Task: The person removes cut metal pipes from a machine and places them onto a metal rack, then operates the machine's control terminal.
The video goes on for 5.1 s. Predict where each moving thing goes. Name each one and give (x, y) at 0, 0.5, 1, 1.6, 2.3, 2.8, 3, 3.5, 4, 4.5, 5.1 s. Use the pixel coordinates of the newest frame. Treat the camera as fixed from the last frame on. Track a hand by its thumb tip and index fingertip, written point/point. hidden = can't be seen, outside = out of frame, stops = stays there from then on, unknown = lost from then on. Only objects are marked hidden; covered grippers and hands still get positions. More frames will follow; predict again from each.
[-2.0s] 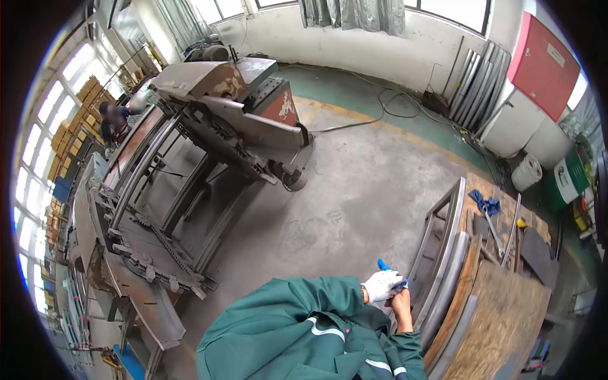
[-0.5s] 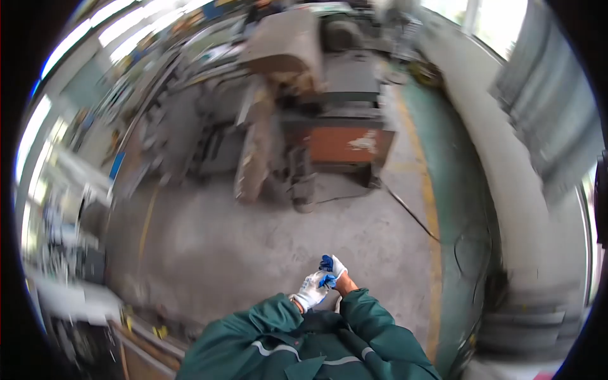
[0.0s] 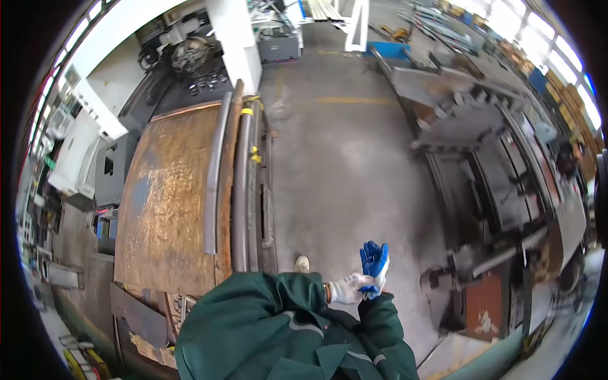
left hand: (366, 294)/(378, 292) (298, 183)/(299, 174) (250, 172)/(251, 173) (254, 129)/(255, 129) (250, 62)/(250, 63) (270, 35)/(272, 35) (260, 39)/(261, 39) (227, 120)/(227, 123) (223, 139)/(214, 142) (258, 146)/(260, 154) (301, 151)/(309, 155)
right hand: (386, 247)/(376, 241) (321, 152)/(317, 154) (330, 117)/(329, 123) (317, 90)/(317, 92) (255, 52)/(248, 53) (271, 22)/(267, 23) (257, 29)/(251, 31) (249, 84)/(247, 89) (229, 96)/(229, 101) (209, 130)/(213, 125) (218, 147)/(222, 147)

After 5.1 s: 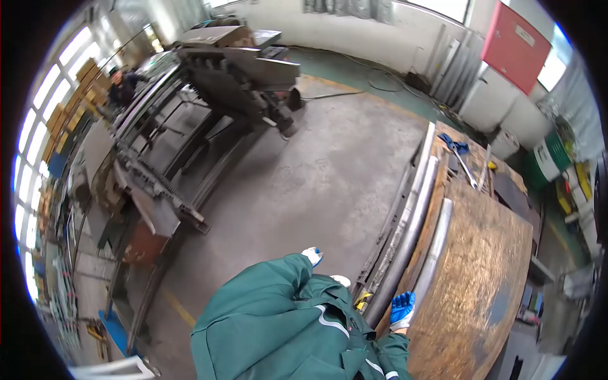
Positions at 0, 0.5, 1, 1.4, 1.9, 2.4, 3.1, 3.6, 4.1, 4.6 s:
left hand: (323, 253)/(315, 250) (409, 301)/(415, 299) (406, 330)/(413, 329) (406, 327)/(413, 325) (406, 327)/(413, 324) (407, 324)/(415, 322) (407, 327)/(413, 328) unknown
right hand: (414, 296)/(409, 294) (399, 368)/(398, 364) outside outside outside outside outside outside stops

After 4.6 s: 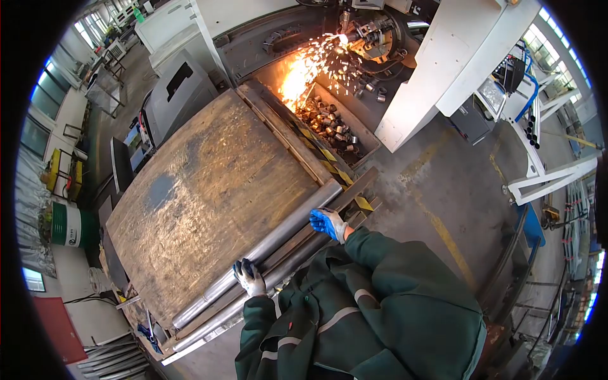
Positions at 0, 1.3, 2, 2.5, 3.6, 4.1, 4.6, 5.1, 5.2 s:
shiny steel pipe: hidden (254, 77) (254, 77) (254, 77) (254, 77) (242, 84) (241, 82) stops
left hand: (252, 266)/(245, 260) (254, 270)/(246, 265) (293, 337)/(290, 339) (238, 310)/(232, 310) (229, 250)/(227, 253) stops
right hand: (316, 209)/(313, 212) (293, 202)/(290, 204) (225, 275)/(224, 282) (244, 242)/(239, 246) (259, 89)/(260, 92) (249, 71)/(246, 75) (245, 71)/(239, 74) (249, 71)/(246, 74) (249, 72)/(246, 74)

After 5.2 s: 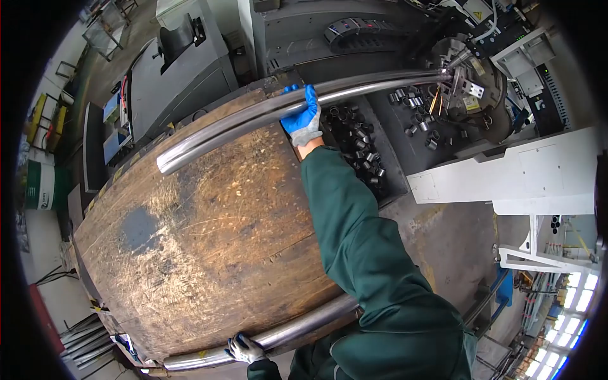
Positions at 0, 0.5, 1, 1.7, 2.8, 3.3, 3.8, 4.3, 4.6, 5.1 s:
shiny steel pipe: (299, 99) (241, 177) (212, 362) (196, 357) (229, 340) (239, 341) (261, 330) stops
left hand: (241, 336)/(240, 336) (243, 336)/(236, 335) outside/(175, 371) outside/(163, 367) (235, 350)/(220, 343) (238, 347)/(226, 340) (248, 338)/(239, 329) stops
right hand: (312, 88)/(303, 87) (279, 155)/(268, 149) (256, 333)/(237, 324) (261, 325)/(249, 322) (293, 323)/(298, 304) (297, 324)/(304, 312) (306, 321)/(311, 311) (310, 324)/(314, 315) stops

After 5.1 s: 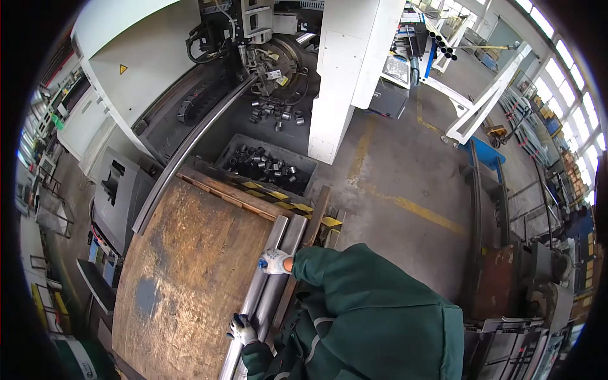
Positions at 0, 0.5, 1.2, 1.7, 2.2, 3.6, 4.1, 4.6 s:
shiny steel pipe: (185, 149) (185, 149) (185, 149) (185, 149) (185, 149) (162, 165) (166, 164) (151, 234)
left hand: (242, 317)/(236, 315) (237, 319)/(233, 319) (235, 321)/(234, 321) (235, 321)/(234, 322) (225, 319)/(223, 324) (220, 317)/(219, 318) (222, 318)/(220, 319) (213, 311)/(203, 315)
right hand: (264, 268)/(265, 263) (259, 266)/(262, 260) (257, 261)/(259, 259) (255, 258)/(256, 256) (216, 207)/(216, 205) (174, 156)/(170, 159) (177, 153)/(174, 156) (168, 215)/(161, 221)

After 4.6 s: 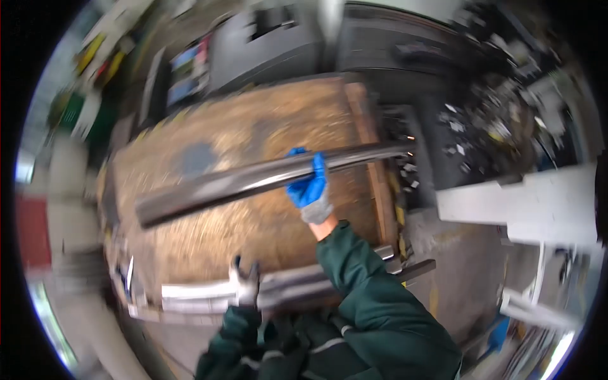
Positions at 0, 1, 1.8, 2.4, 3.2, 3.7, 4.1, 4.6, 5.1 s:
shiny steel pipe: (285, 172) outside outside outside hidden hidden hidden hidden hidden
shiny steel pipe: hidden hidden hidden hidden (386, 95) (386, 95) (366, 92) (369, 91) (373, 92)
left hand: (254, 265)/(240, 257) outside outside outside (258, 327)/(254, 322) (257, 280)/(247, 274) (257, 272)/(248, 269) stops
right hand: (321, 156)/(305, 151) outside outside outside (349, 335)/(348, 325) (385, 192)/(378, 183) (384, 101)/(377, 100) (381, 83)/(372, 79) (385, 82)/(377, 78)

